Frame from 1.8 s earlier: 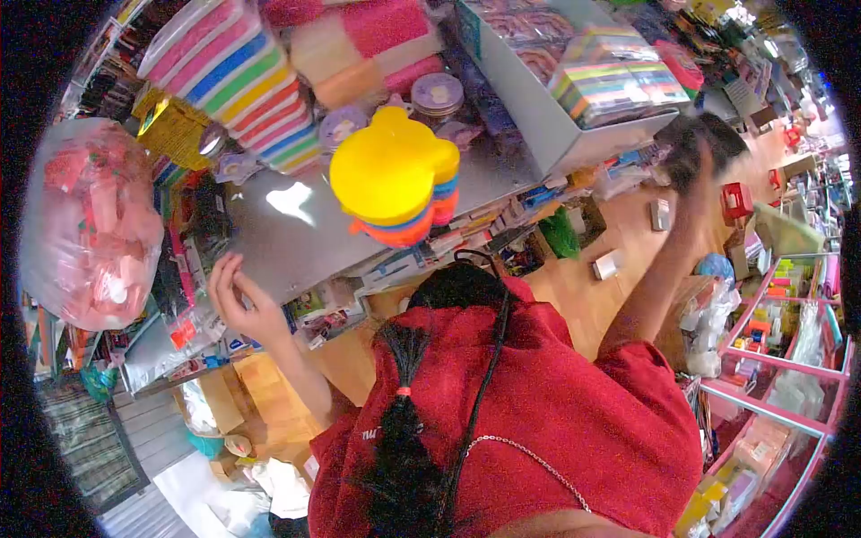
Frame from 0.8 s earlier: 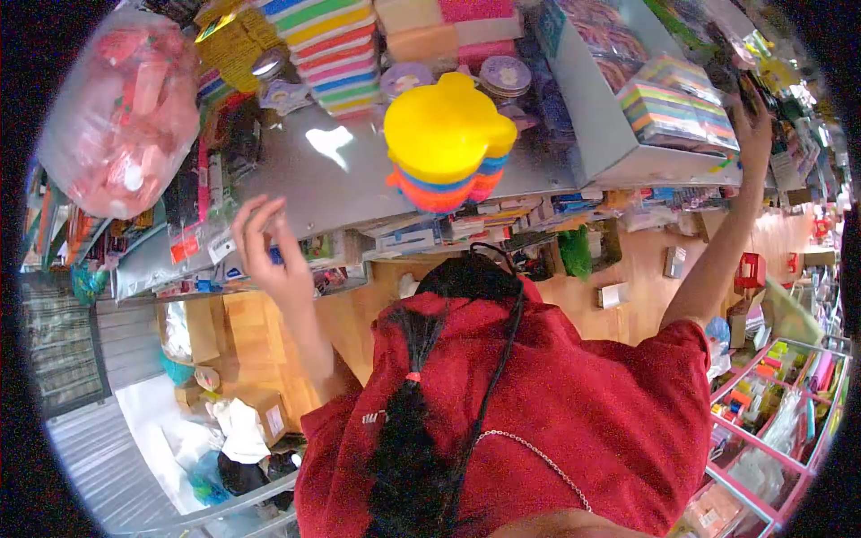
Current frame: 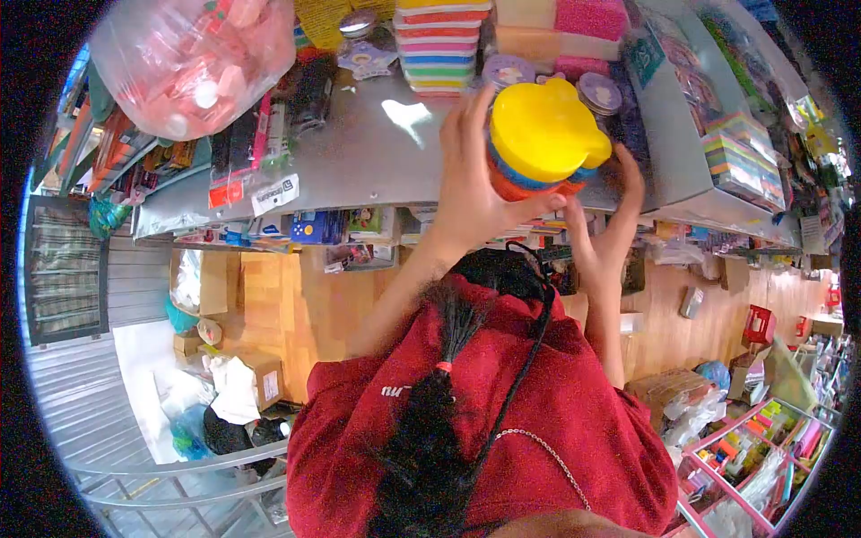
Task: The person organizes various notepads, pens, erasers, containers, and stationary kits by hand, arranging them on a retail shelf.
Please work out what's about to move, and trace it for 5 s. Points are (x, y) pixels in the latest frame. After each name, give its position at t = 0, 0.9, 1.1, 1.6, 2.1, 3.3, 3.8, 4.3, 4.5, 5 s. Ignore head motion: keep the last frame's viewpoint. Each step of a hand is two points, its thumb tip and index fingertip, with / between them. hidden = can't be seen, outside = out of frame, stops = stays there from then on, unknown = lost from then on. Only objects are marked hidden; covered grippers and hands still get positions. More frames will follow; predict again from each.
yellow panda container: (545, 130) (354, 127) (364, 132) (537, 139) (538, 137) (536, 137) (540, 137) (537, 145) (540, 151) (534, 141)
blue panda container: (535, 176) (537, 144) (537, 141) (486, 160) stops
orange panda container: (525, 188) (511, 183) (510, 182) (496, 177) stops
clear jar with purple lid: (507, 75) (507, 75) (507, 75) (507, 75) (507, 81) (352, 75) (357, 67) stops
left hand: (558, 197)/(497, 91) (384, 140)/(341, 132) (391, 150)/(348, 140) (522, 192)/(516, 123) (493, 95)/(512, 62) (374, 100)/(328, 54) (366, 79)/(311, 39) (606, 109)/(586, 77) (603, 114)/(603, 82) (595, 95)/(585, 48)
right hand: (569, 196)/(619, 153) (517, 197)/(598, 142) (512, 209)/(607, 145) (538, 236)/(629, 148) (518, 189)/(570, 151) (508, 209)/(574, 151) (527, 178)/(575, 151) (511, 187)/(573, 150) stops

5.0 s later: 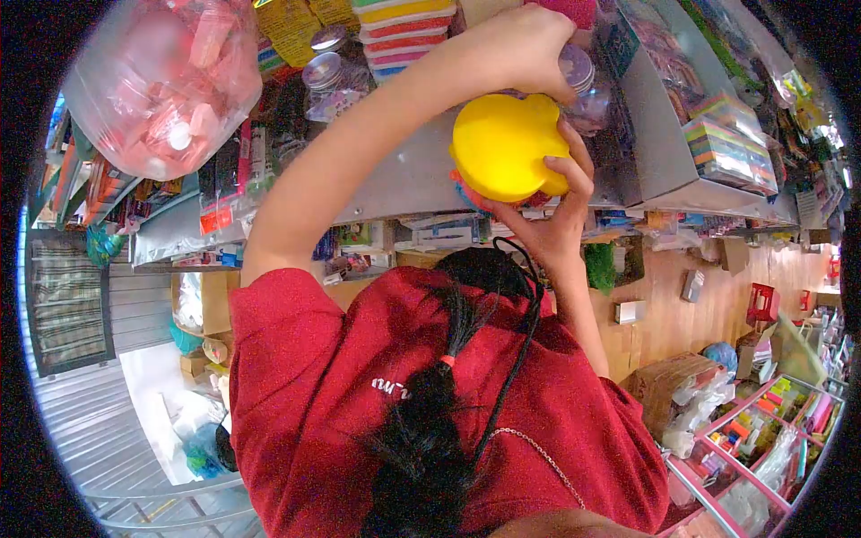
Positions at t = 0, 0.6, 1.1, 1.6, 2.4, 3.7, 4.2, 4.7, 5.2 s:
yellow panda container: (509, 147) (507, 146) (506, 145) (506, 145) (506, 145) (394, 152) (382, 151) (402, 133) (379, 162)
blue panda container: (461, 170) (461, 170) (461, 170) (461, 170) (461, 170) (461, 170) (490, 149) (490, 149) (446, 150)
clear jar with purple lid: (581, 83) (524, 181) (278, 199) (296, 165) (285, 145) (279, 149) stops
left hand: (569, 92)/(556, 44) (510, 274)/(514, 178) (269, 220)/(229, 164) (301, 191)/(271, 133) (292, 169)/(248, 127) (368, 193)/(320, 153) (385, 177)/(335, 155) (422, 168)/(397, 137) (395, 212)/(383, 134)
right hand: (490, 195)/(549, 155) (494, 198)/(554, 154) (539, 327)/(601, 298) (321, 193)/(324, 134) (329, 211)/(325, 179) (416, 239)/(506, 76) (475, 181)/(507, 111) (480, 179)/(510, 108) (440, 213)/(513, 124)

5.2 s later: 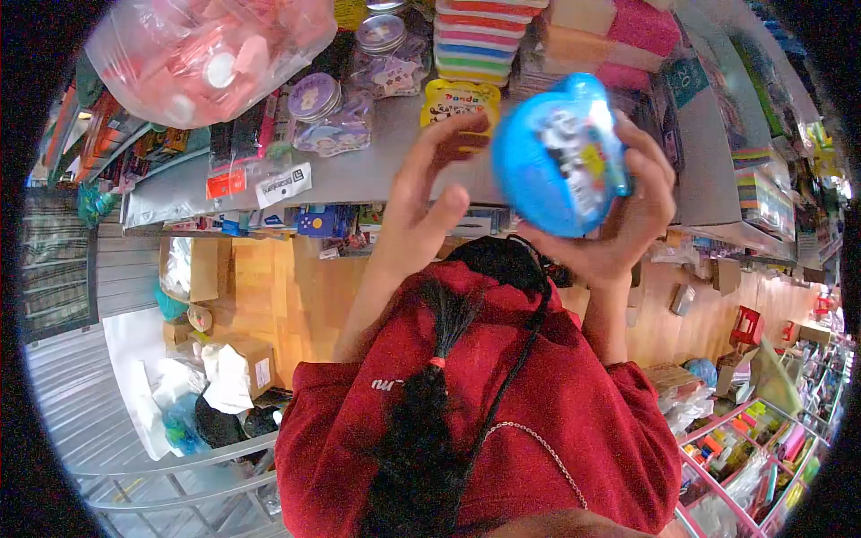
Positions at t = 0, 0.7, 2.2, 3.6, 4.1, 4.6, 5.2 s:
blue panda container: (558, 155) (455, 124) (463, 139) stops
orange panda container: (546, 177) (570, 168) (555, 170) (462, 130) stops
pink panda container: hidden hidden hidden (554, 151) (469, 88) (473, 87) (469, 119)
blue panda container: (513, 188) (513, 188) (513, 188) (513, 188) (513, 188) (547, 176) (566, 103)
left hand: (486, 208)/(468, 116) (472, 181)/(454, 111) (503, 202)/(506, 135) (469, 167)/(441, 100) (462, 134)/(463, 109) (471, 136)/(476, 114) (425, 132)/(425, 109)
right hand: (521, 213)/(634, 150) (529, 209)/(581, 143) (539, 226)/(621, 126) (540, 193)/(599, 114) (496, 126)/(484, 88) (537, 197)/(584, 144) (557, 160)/(580, 60)

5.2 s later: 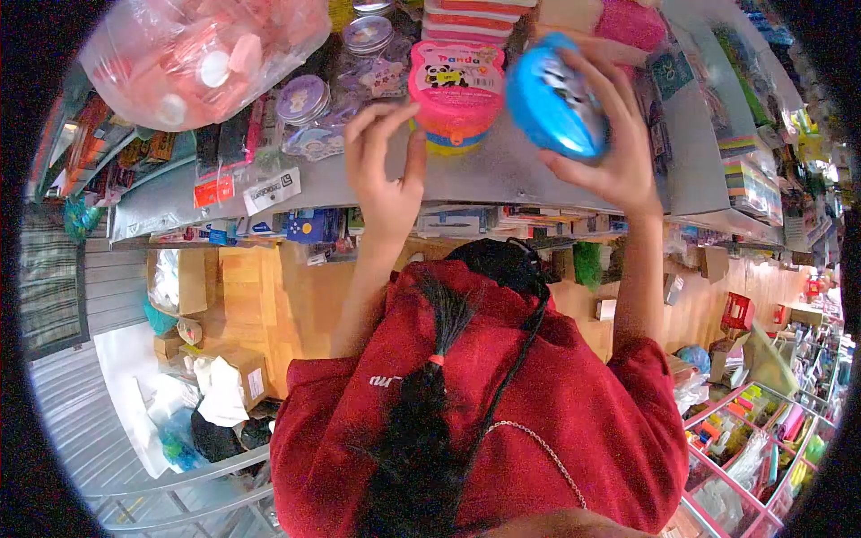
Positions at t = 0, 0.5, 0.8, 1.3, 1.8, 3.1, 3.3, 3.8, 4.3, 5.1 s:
blue panda container: (556, 100) (455, 71) (453, 67) (457, 59) (465, 64) stops
pink and white clay pack: hidden hidden outside outside outside (587, 130) (587, 129) (598, 178) stops
pink and white clay pack: (599, 20) (599, 20) (599, 20) (599, 20) (599, 20) (599, 20) (599, 20) outside (594, 134) (580, 118)
orange and white clay pack: (599, 50) (599, 50) (599, 50) (599, 50) (599, 50) (599, 50) (599, 50) (599, 50) (599, 50) (599, 27)
left hand: (416, 132)/(416, 108) (382, 139)/(385, 124) (389, 135)/(398, 115) (455, 118)/(447, 79) (462, 114)/(454, 82) (556, 171)/(563, 129) (557, 173)/(565, 129) (558, 172)/(565, 129) (548, 201)/(543, 171) (562, 170)/(587, 144)
right hand: (549, 155)/(569, 57) (480, 121)/(446, 48) (464, 107)/(439, 41) (483, 114)/(474, 33) outside (592, 164)/(596, 137) (626, 98)/(639, 61) (641, 16)/outside (615, 181)/(620, 153) (618, 75)/(625, 41)

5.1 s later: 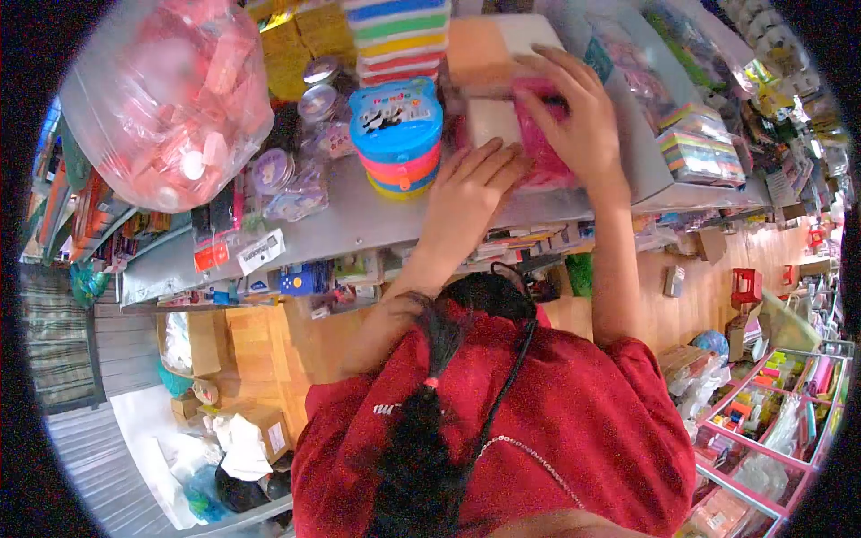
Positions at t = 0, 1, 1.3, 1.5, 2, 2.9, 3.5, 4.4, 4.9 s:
pink and white clay pack: (514, 139) (516, 170) (516, 180) stops
orange and white clay pack: (503, 50) (532, 130) (532, 134) (534, 136) (534, 131) (510, 163) stops
pink and white clay pack: (514, 90) (514, 90) (505, 65) (505, 66) (539, 46) (519, 120) (502, 117) (516, 104) (503, 108)
gray display box of notepads: (657, 105) (657, 105) (657, 105) (657, 105) (657, 105) (657, 105) (657, 105) (657, 105) (669, 122)
left hand: (504, 191)/(521, 161) (515, 163)/(526, 146) (511, 46)/(511, 22) (498, 73)/(502, 45) (582, 71)/(579, 8) (546, 162)/(569, 75) (527, 156)/(561, 68) (570, 146)/(577, 48) (666, 203)/(660, 133)
right hand: (528, 90)/(526, 56) (558, 176)/(546, 135) (553, 177)/(544, 134) (551, 181)/(547, 136) (548, 177)/(550, 134) (559, 210)/(584, 182) (552, 199)/(580, 158) (692, 253)/(714, 247) (674, 193)/(724, 169)

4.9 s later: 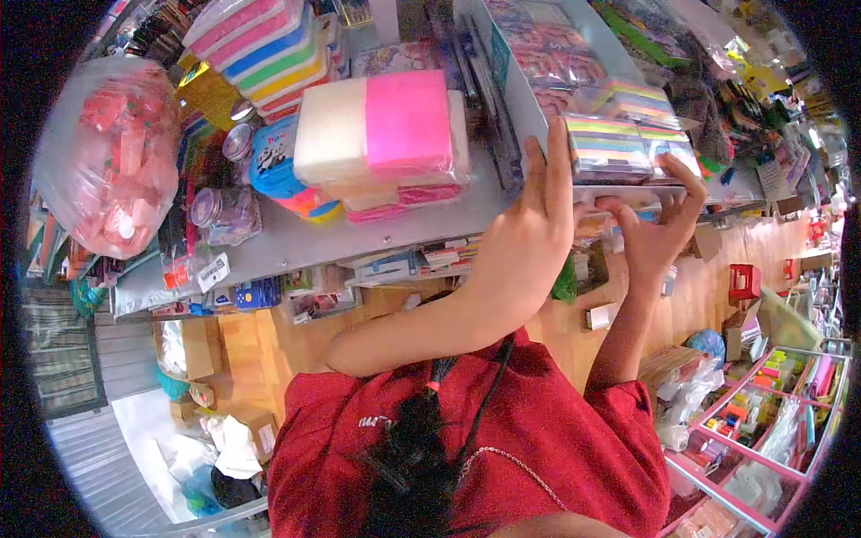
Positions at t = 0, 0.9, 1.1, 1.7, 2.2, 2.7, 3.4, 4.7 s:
gray display box of notepads: (589, 108) (610, 127) (608, 128) (608, 134) (609, 132) (609, 134) (609, 137) (598, 105)
dark purple stationery packs: (490, 114) (490, 114) (512, 141) (512, 138) (513, 134) (515, 135) (520, 139) (490, 109)
left hand: (577, 211)/(547, 124) (515, 230)/(490, 184) (524, 206)/(486, 151) (518, 199)/(484, 135) (518, 198)/(485, 135) (518, 193)/(489, 132) (540, 183)/(499, 132) (526, 150)/(522, 154)
right hand: (598, 196)/(667, 159) (623, 190)/(689, 153) (623, 189)/(688, 152) (621, 188)/(686, 151) (622, 187)/(685, 148) (623, 187)/(687, 150) (621, 190)/(684, 152) (512, 228)/(540, 183)

